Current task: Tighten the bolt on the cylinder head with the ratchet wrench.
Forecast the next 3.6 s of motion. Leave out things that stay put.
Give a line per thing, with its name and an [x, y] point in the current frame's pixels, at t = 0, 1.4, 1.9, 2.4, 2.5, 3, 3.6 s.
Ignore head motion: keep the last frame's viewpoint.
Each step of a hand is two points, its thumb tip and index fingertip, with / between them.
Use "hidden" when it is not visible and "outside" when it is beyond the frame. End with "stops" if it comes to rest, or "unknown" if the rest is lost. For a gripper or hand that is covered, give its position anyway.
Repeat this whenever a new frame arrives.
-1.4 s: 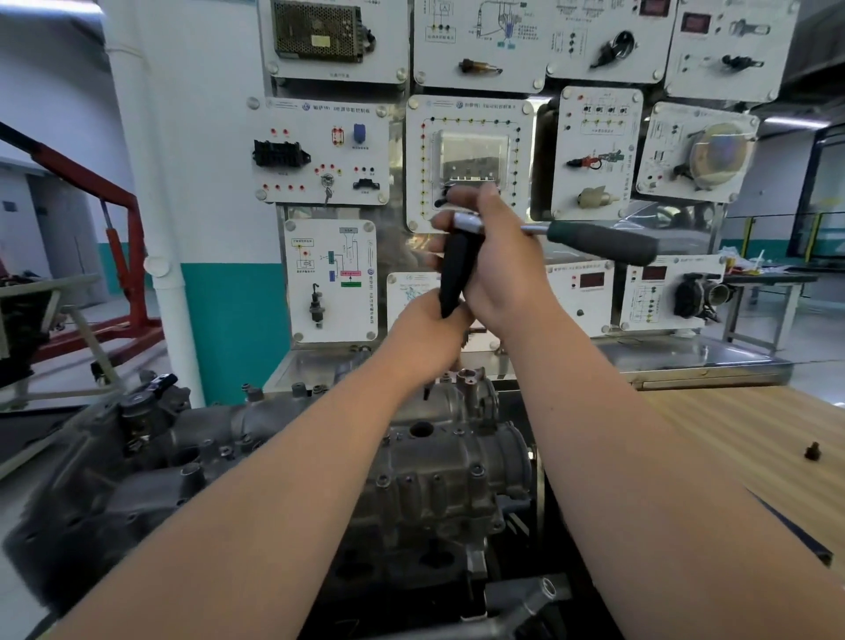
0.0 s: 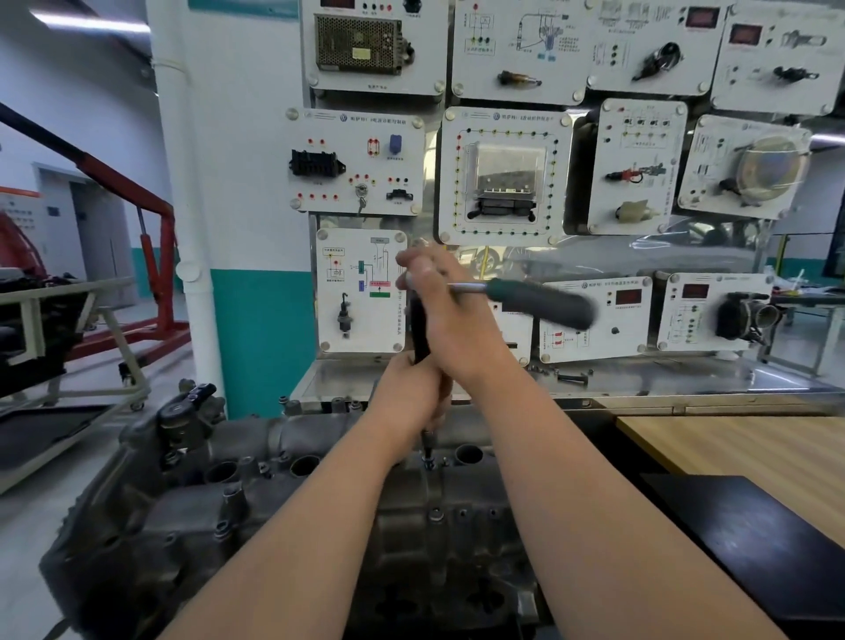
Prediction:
ratchet wrench with green handle and black extension: [499, 290] [500, 287] [534, 283] [528, 275] [485, 284] [531, 282] [514, 272]
left hand: [442, 369]/[440, 381] [472, 362]/[457, 352] [464, 370]/[456, 365] [473, 367]/[449, 377] [474, 371]/[458, 367] [471, 372]/[453, 379] [467, 371]/[452, 374]
right hand: [407, 260]/[389, 270] [466, 248]/[436, 252] [461, 248]/[421, 259] [455, 248]/[421, 254] [452, 251]/[429, 251] [463, 247]/[425, 253] [435, 248]/[399, 261]

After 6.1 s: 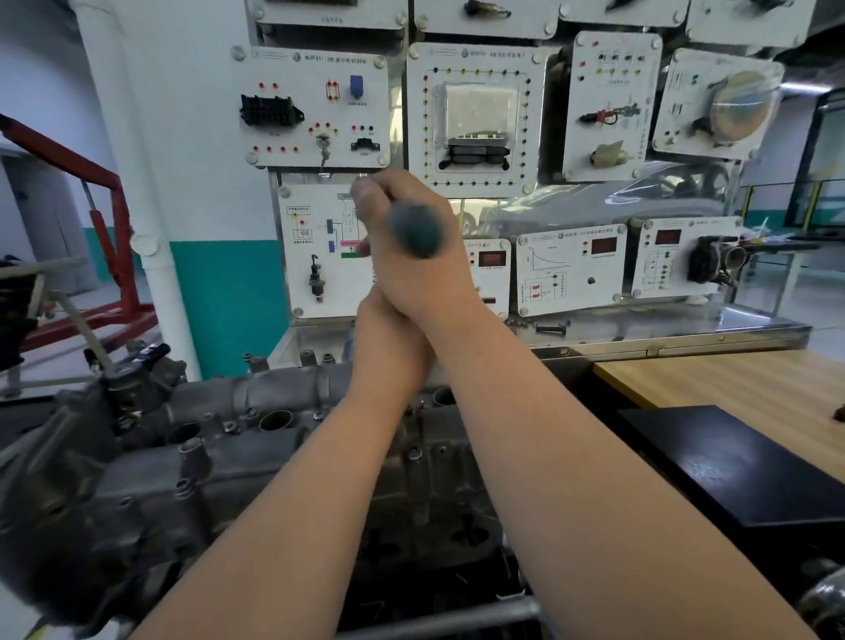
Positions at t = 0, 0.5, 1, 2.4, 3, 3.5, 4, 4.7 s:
ratchet wrench with green handle and black extension: [409, 224] [392, 223] [408, 213] [496, 201] [500, 206] [496, 206] [497, 214] [491, 207]
right hand: [366, 191]/[348, 200] [377, 196]/[367, 195] [414, 199]/[403, 202] [406, 164]/[354, 196] [410, 175]/[366, 197] [391, 182]/[358, 201] [390, 194]/[362, 208] [397, 190]/[375, 192]

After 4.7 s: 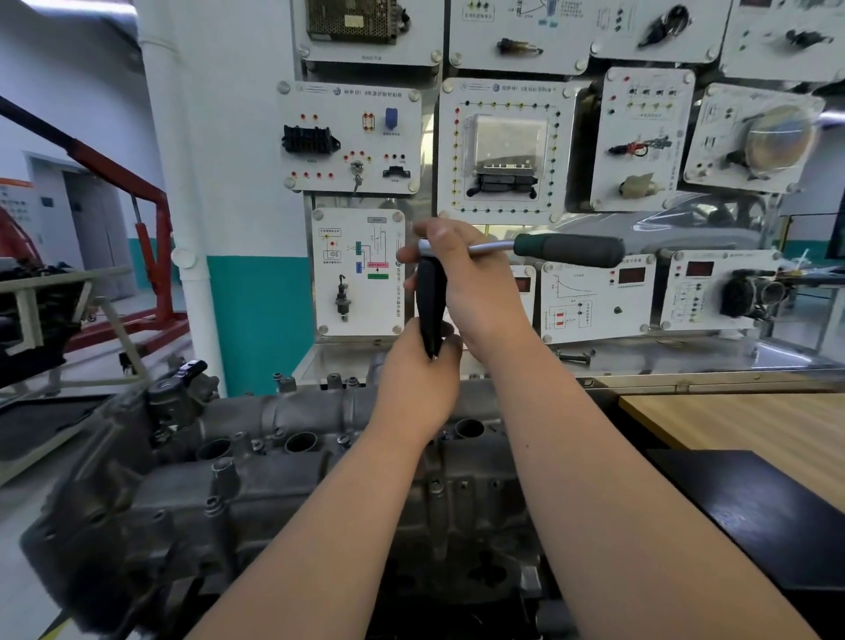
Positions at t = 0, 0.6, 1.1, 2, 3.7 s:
ratchet wrench with green handle and black extension: [520, 245] [526, 222] [426, 234] [384, 230] [358, 252]
left hand: [450, 335]/[453, 334] [436, 317]/[433, 326] [367, 328]/[372, 339] [346, 326]/[355, 334] [358, 341]/[359, 351]
right hand: [430, 227]/[409, 229] [444, 186]/[412, 211] [338, 204]/[312, 230] [292, 214]/[271, 242] [303, 227]/[288, 245]

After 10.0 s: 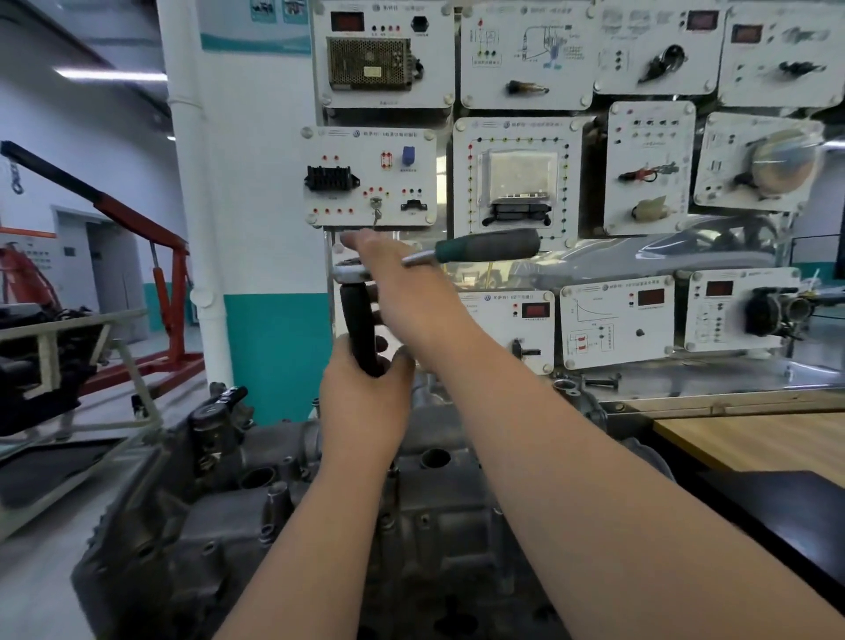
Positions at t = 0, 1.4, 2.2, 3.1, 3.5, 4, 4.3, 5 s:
ratchet wrench with green handle and black extension: [442, 252] [414, 280] [490, 271] [462, 281] [382, 306] [434, 291] [454, 279] [417, 230]
left hand: [404, 345]/[391, 348] [400, 374]/[407, 383] [426, 367]/[413, 373] [418, 367]/[430, 359] unknown
right hand: [359, 236]/[338, 263] [364, 245]/[339, 264] [405, 234]/[362, 260] [400, 236]/[366, 245] [388, 276]/[366, 267] [364, 248]/[346, 241] [374, 252]/[353, 262] [331, 200]/[334, 242]

